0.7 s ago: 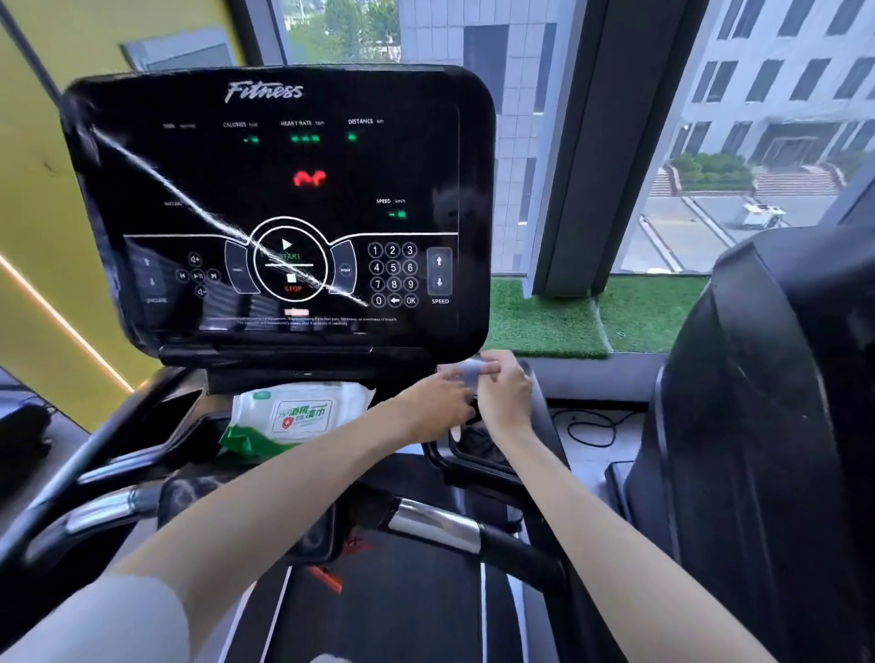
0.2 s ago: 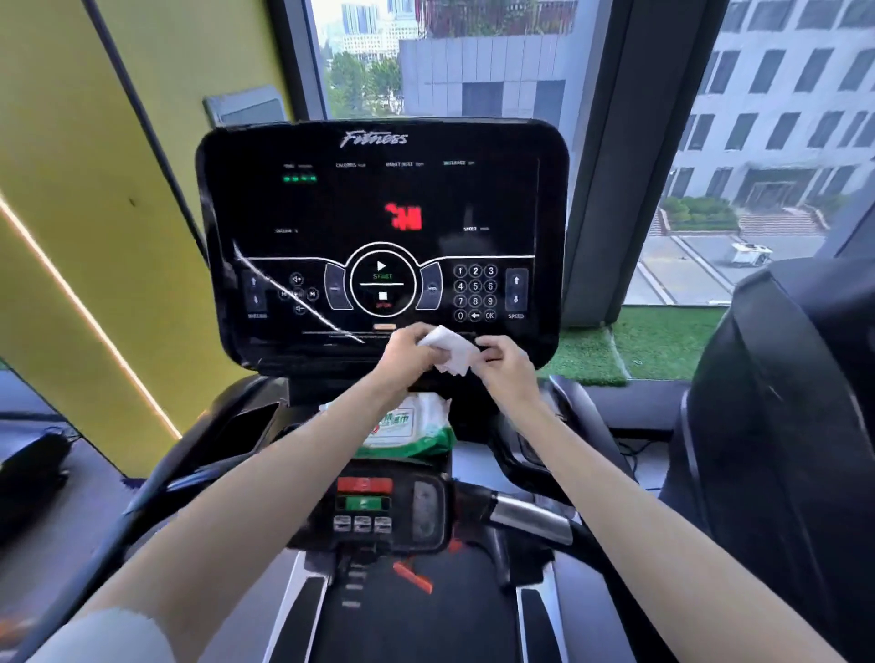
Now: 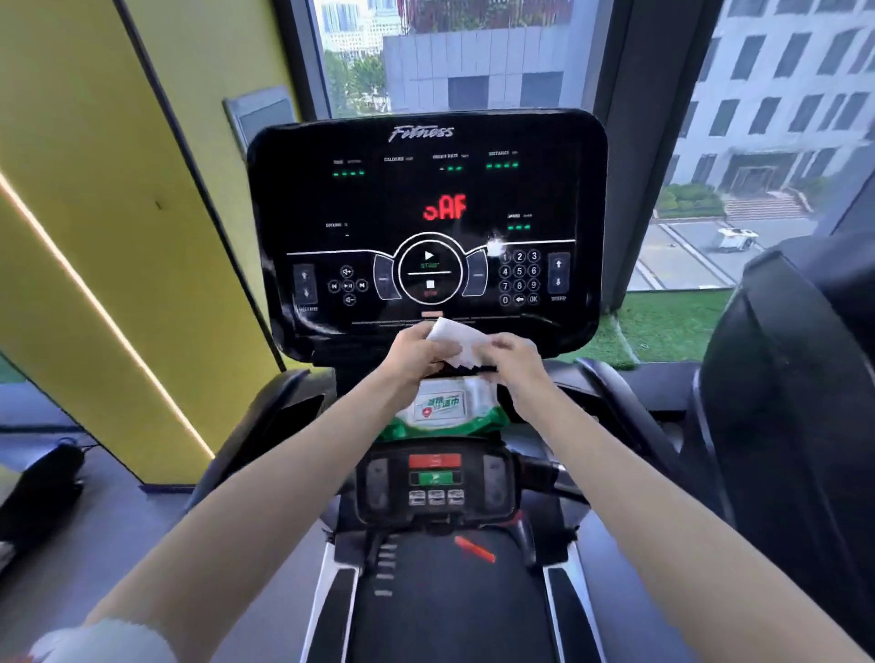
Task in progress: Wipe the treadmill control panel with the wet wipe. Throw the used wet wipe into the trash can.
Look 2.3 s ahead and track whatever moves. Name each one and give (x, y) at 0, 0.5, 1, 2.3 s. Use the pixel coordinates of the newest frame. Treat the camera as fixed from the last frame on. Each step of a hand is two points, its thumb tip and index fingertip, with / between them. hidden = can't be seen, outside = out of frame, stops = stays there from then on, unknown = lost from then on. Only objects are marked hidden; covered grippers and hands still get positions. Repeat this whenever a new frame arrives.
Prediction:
white wet wipe: (458, 342) (639, 460) hidden hidden
left hand: (458, 353)/(458, 340) (613, 448)/(607, 443) unknown
right hand: (477, 352)/(474, 349) (666, 463)/(661, 458) unknown

